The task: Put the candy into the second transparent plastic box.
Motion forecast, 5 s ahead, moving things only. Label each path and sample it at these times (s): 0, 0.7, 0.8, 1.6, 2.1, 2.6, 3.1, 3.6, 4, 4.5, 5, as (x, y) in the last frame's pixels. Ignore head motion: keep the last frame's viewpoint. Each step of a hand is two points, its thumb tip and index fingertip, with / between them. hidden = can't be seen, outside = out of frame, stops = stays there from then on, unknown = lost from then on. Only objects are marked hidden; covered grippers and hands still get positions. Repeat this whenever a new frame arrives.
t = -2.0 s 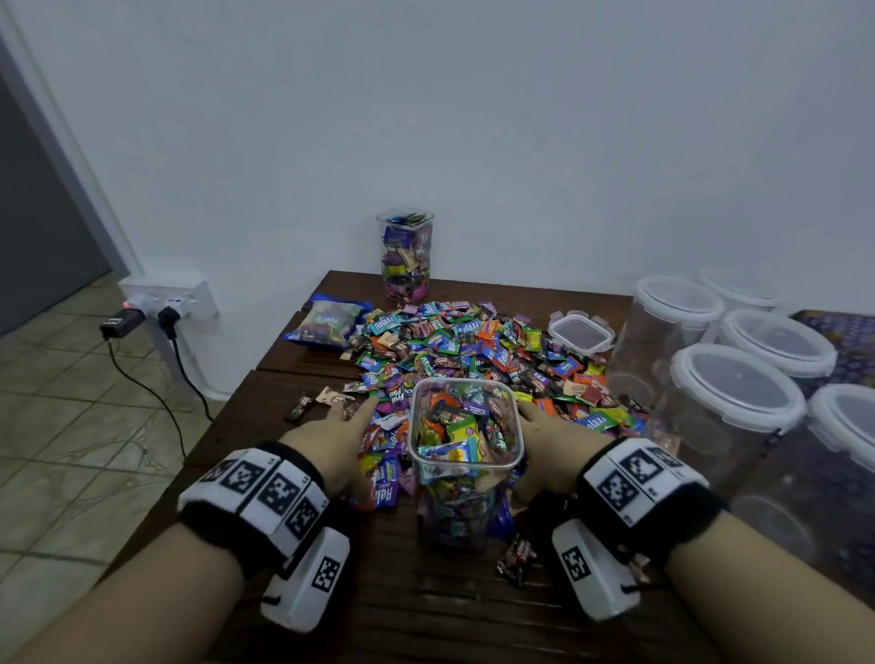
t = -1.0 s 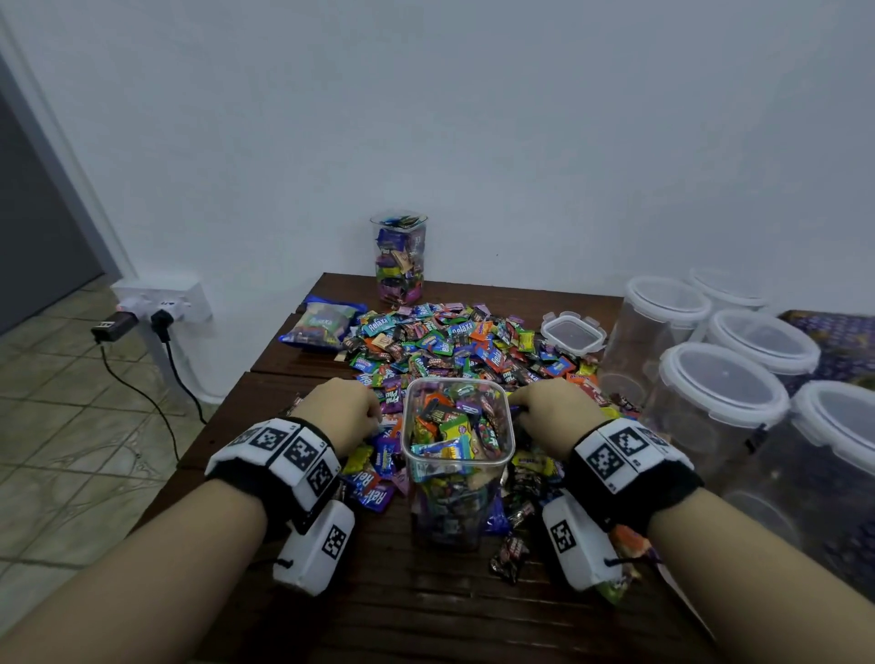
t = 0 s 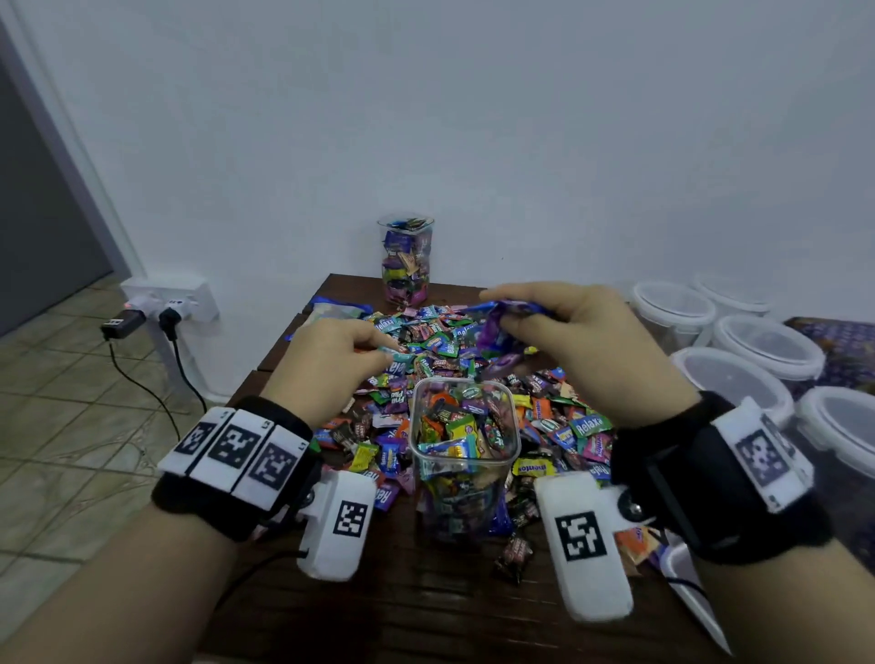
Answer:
handful of purple and green wrapped candies: (498, 333) (461, 418) (461, 418) (461, 418) (461, 418) (461, 418) (461, 418) (461, 418) (461, 418) hidden hidden
handful of teal and mixed wrapped candies: (394, 353) (407, 357) (407, 355) (489, 361) (485, 389) (485, 402) (492, 446) (488, 442) (488, 442) (483, 447) (488, 442)
left hand: (390, 349)/(397, 350) (401, 350)/(408, 351) (400, 346)/(407, 347) (479, 353)/(499, 350) (489, 359)/(497, 348) (476, 381)/(506, 383) (503, 434)/(521, 421) (445, 391)/(449, 377) (474, 373)/(472, 371) (481, 441)/(485, 405) (488, 405)/(463, 406)
right hand: (504, 318)/(475, 302) (510, 371)/(457, 348) (513, 375)/(476, 342) (451, 490)/(468, 388) (452, 486)/(470, 390) (452, 490)/(467, 392) (452, 489)/(468, 391) (453, 488)/(468, 395) (449, 488)/(468, 390) (453, 487)/(470, 390) (489, 503)/(498, 430)

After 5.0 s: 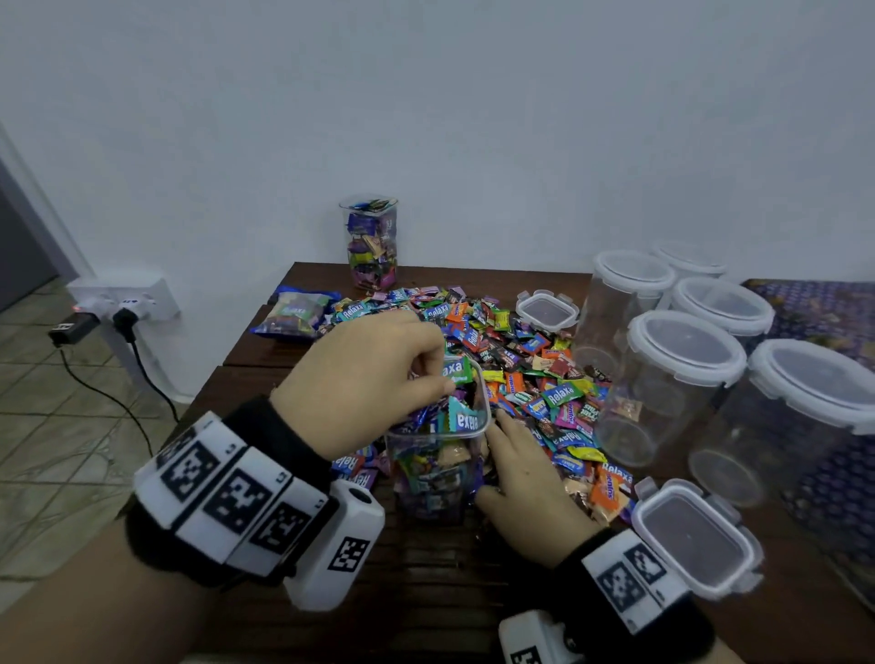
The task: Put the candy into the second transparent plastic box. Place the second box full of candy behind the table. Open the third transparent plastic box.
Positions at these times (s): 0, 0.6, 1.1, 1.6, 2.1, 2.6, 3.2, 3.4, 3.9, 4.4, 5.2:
square clear plastic box of candy: (436, 446) (440, 441) (415, 292) (436, 220) (426, 242) (419, 233) stops
round clear plastic container: (615, 319) (615, 319) (615, 319) (615, 319) (615, 319) (615, 319) (615, 319) (611, 315) (554, 230) (419, 435) (410, 454)
round clip-on lid: (634, 271) (634, 271) (634, 271) (634, 271) (634, 271) (634, 271) (634, 271) (630, 268) (551, 164) (415, 364) (406, 396)
handful of teal and mixed wrapped candies: (462, 418) (464, 421) (428, 264) (442, 216) (428, 223) hidden hidden hidden hidden hidden hidden
left hand: (457, 379)/(431, 382) (466, 463)/(455, 336) (430, 307)/(415, 219) (441, 231)/(434, 166) (432, 238)/(422, 194) (495, 230)/(471, 177) (648, 305)/(604, 251) (628, 297)/(601, 251) (569, 200)/(531, 167) (404, 442)/(409, 329) (378, 397)/(345, 434)
right hand: (467, 477)/(472, 405) (464, 427)/(481, 391) (461, 430)/(481, 390) (466, 425)/(476, 387) (473, 411)/(475, 447) (467, 406)/(478, 408) (460, 432)/(476, 410) (464, 429)/(478, 411) (463, 427)/(479, 389) (458, 432)/(480, 389) (417, 340)/(406, 342)

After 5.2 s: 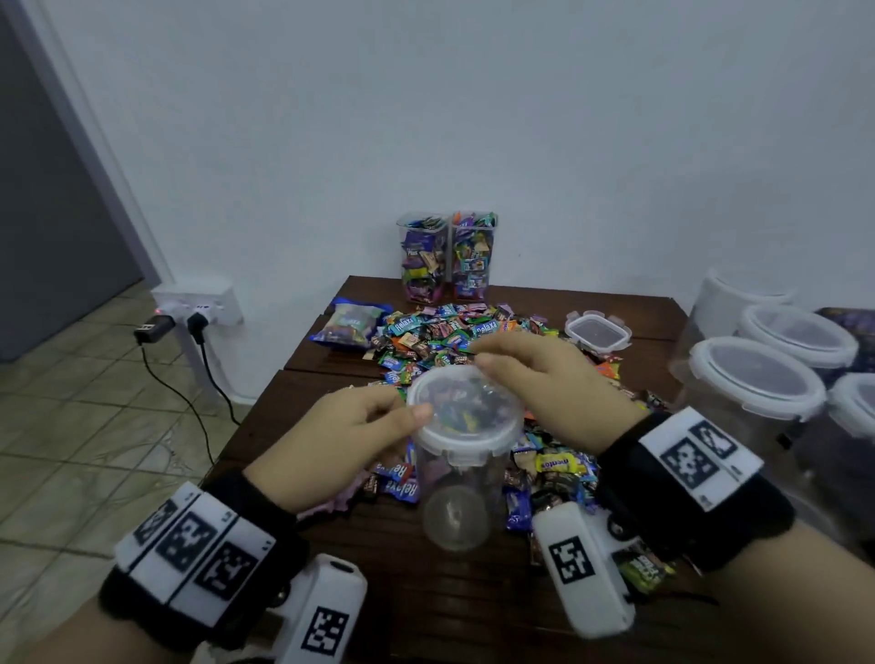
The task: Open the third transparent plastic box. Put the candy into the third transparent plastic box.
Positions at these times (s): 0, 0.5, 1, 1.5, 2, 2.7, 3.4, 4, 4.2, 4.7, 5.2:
round clip-on lid: (465, 408) (448, 414) (455, 406) (466, 409) (458, 410) (561, 299) (578, 329) (598, 334) stops
left hand: (440, 407)/(403, 441) (430, 412)/(396, 452) (412, 390)/(408, 420) (413, 429)/(423, 415) (443, 491)/(493, 428) (456, 480)/(490, 398) (461, 479)/(490, 397) (375, 482)/(383, 388) (350, 487)/(335, 421) (355, 488)/(351, 490) (390, 483)/(386, 492)
right hand: (476, 355)/(463, 356) (474, 391)/(495, 407) (481, 394)/(509, 413) (498, 404)/(545, 402) (445, 461)/(468, 384) (535, 308)/(589, 305) (580, 305)/(608, 302) (503, 378)/(519, 339) (518, 419)/(531, 386) (535, 525)/(527, 542) (648, 531)/(651, 547)

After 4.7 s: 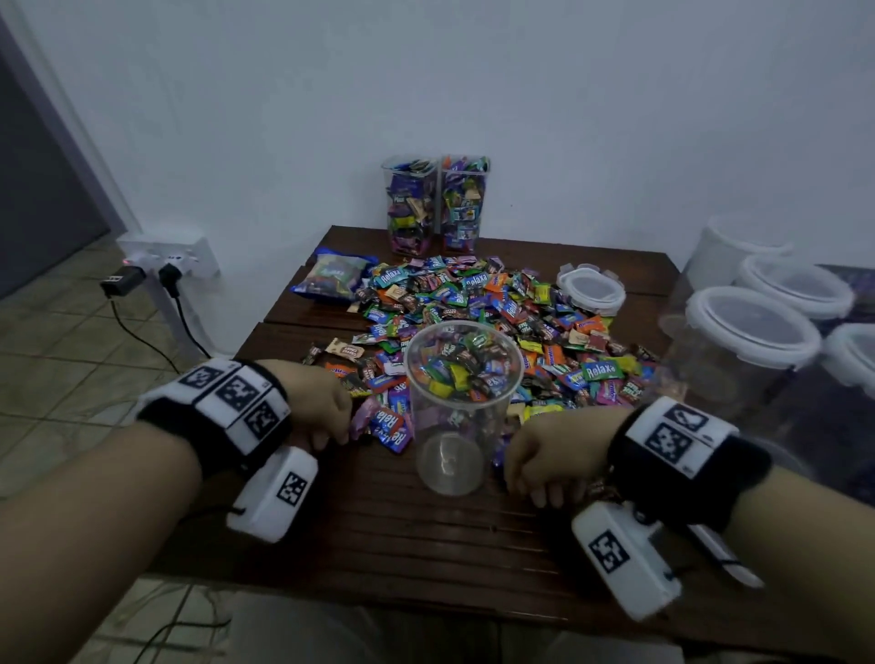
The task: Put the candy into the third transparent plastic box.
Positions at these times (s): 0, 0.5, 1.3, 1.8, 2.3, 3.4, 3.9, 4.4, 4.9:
handful of blue and orange wrapped candies: hidden hidden hidden hidden hidden (479, 325) (448, 355) (447, 457) hidden
handful of dark and pink wrapped candies: hidden hidden hidden hidden hidden (412, 304) (418, 297) (430, 279) (477, 347)
left hand: (341, 440)/(337, 442) (377, 435)/(373, 444) (431, 405)/(437, 334) (428, 374)/(416, 369) (410, 354)/(401, 363) (416, 304)/(418, 305) (422, 299)/(424, 300) (442, 283)/(439, 280) (484, 352)/(498, 346)
right hand: (523, 474)/(514, 490) (633, 479)/(636, 493) (497, 427)/(472, 348) (498, 411)/(479, 364) (519, 371)/(502, 367) (469, 319)/(460, 324) (452, 350)/(421, 323) (449, 423)/(491, 293) (441, 408)/(480, 314)

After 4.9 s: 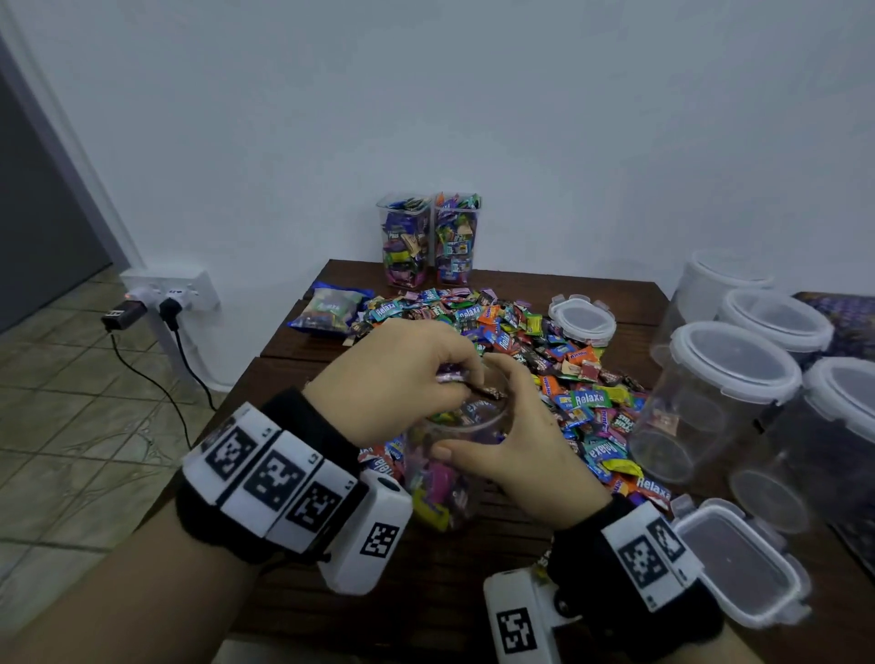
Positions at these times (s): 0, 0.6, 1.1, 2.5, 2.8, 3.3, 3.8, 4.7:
handful of dark and pink wrapped candies: (468, 383) (439, 499) (439, 499) (439, 499) (439, 499) (439, 499) (439, 499) hidden
handful of dark wrapped candies: hidden hidden hidden hidden hidden (524, 357) (475, 366) (446, 482)
handful of purple and orange wrapped candies: hidden hidden hidden hidden hidden (381, 342) (390, 324) (423, 323)
left hand: (471, 390)/(485, 384) (418, 331)/(434, 325) (378, 489)/(375, 495) (386, 430)/(389, 426) (394, 412)/(389, 416) (391, 351)/(399, 324) (411, 334)/(422, 309) (443, 338)/(460, 311)
right hand: (430, 447)/(469, 352) (445, 482)/(487, 348) (541, 585)/(554, 582) (501, 452)/(487, 427) (513, 426)/(506, 430) (515, 357)/(508, 363) (454, 379)/(449, 367) (444, 429)/(476, 311)

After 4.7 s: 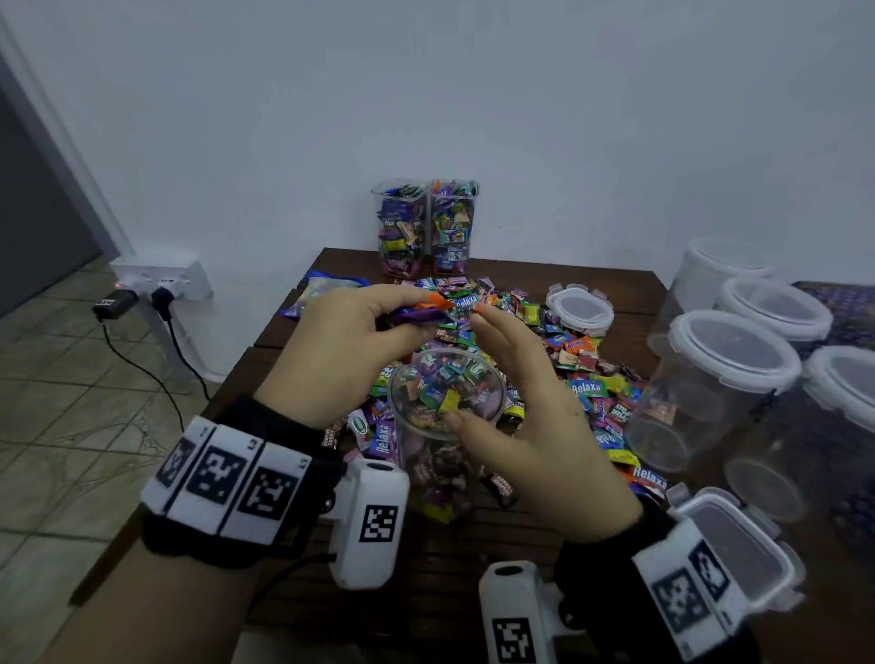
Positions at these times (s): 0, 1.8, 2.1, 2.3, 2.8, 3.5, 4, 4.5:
handful of purple and orange wrapped candies: (418, 311) (464, 442) hidden hidden hidden hidden hidden hidden
handful of purple and brown wrapped candies: hidden hidden hidden hidden hidden (534, 322) (485, 330) (472, 437)
handful of blue and green wrapped candies: hidden hidden hidden hidden hidden (424, 331) (417, 338) (412, 351)
left hand: (438, 327)/(456, 299) (418, 399)/(416, 336) (426, 412)/(433, 330) unknown
right hand: (440, 419)/(472, 299) (496, 423)/(495, 346) (484, 416)/(473, 351) unknown

